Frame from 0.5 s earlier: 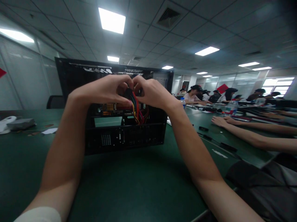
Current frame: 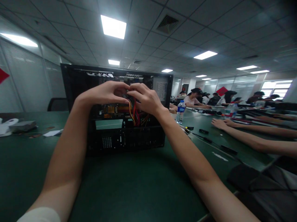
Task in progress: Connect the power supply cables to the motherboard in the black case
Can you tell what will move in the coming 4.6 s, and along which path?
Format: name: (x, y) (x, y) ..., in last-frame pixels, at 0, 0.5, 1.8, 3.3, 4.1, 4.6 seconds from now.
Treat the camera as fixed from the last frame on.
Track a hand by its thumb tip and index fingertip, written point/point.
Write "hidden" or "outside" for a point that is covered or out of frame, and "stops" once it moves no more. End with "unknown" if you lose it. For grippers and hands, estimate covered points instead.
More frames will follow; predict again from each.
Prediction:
multicolored power cable bundle with connector: (134, 110) (137, 110) (134, 111) (136, 106) stops
left hand: (130, 103)/(133, 93) (126, 107)/(134, 97) (129, 104)/(132, 98) (133, 98)/(136, 94) stops
right hand: (133, 99)/(126, 95) (138, 99)/(135, 95) (138, 102)/(133, 99) (140, 97)/(138, 94) (143, 96)/(141, 93) (142, 97)/(141, 94)

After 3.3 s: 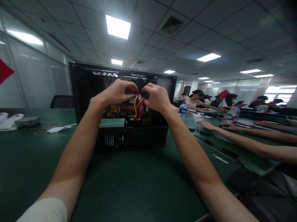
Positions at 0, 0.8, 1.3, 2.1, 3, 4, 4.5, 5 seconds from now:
multicolored power cable bundle with connector: (139, 105) (141, 104) (139, 104) (139, 106) (139, 108) (134, 117) (132, 119) (132, 119)
left hand: (136, 97)/(139, 94) (138, 94)/(142, 93) (137, 96)/(141, 95) (136, 97)/(142, 99) (134, 100)/(140, 100) (130, 114)/(132, 115) (129, 117)/(131, 118) (129, 117)/(130, 116)
right hand: (143, 97)/(141, 94) (146, 96)/(145, 93) (145, 97)/(144, 94) (144, 99)/(144, 96) (144, 101)/(140, 99) (139, 117)/(138, 117) (138, 120)/(137, 119) (138, 120)/(137, 118)

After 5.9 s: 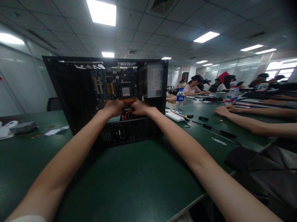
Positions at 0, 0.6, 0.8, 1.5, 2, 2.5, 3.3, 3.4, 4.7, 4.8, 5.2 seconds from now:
left hand: (123, 111)/(123, 111) (122, 110)/(123, 110) (122, 111)/(123, 109) (124, 110)/(124, 108) (122, 111)/(124, 110) (125, 112)/(123, 114) (126, 119)/(122, 122) (126, 119)/(122, 122) (123, 111)/(124, 112) stops
right hand: (133, 114)/(133, 112) (132, 114)/(133, 112) (132, 114)/(132, 113) (129, 112)/(128, 111) (130, 110)/(128, 108) (129, 110)/(129, 107) (129, 111)/(130, 108) (130, 111)/(130, 109) (133, 111)/(134, 110) stops

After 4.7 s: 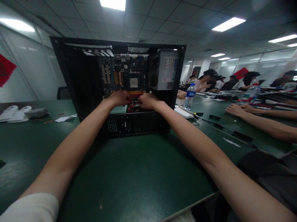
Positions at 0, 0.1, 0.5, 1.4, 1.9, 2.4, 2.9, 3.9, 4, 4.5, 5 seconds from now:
left hand: (129, 103)/(130, 104) (129, 102)/(130, 103) (130, 103)/(130, 104) (129, 103)/(129, 102) (128, 101)/(130, 102) (133, 104)/(126, 108) (132, 108)/(127, 109) (130, 108)/(128, 109) (130, 108)/(128, 109) (134, 104)/(129, 106) (130, 107)/(132, 105)
right hand: (140, 104)/(140, 103) (140, 103)/(140, 103) (139, 102)/(140, 103) (140, 101)/(140, 103) (138, 99)/(139, 101) (137, 99)/(138, 101) (130, 106)/(129, 104) (131, 103)/(137, 111) (134, 111)/(138, 114) (132, 105)/(138, 109) (134, 86)/(138, 95)

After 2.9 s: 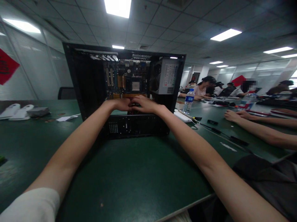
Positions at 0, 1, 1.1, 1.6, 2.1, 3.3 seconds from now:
multicolored power cable bundle with connector: (131, 109) (132, 109) (131, 109) (131, 110) (135, 106) (142, 100)
left hand: (133, 110)/(128, 111) (132, 110)/(130, 111) (131, 110)/(129, 111) (135, 106)/(131, 108) (132, 109)/(134, 107) unknown
right hand: (132, 108)/(130, 106) (133, 105)/(138, 114) (135, 113)/(139, 117) (134, 108)/(139, 111) (136, 89)/(140, 97) (136, 89)/(127, 77)

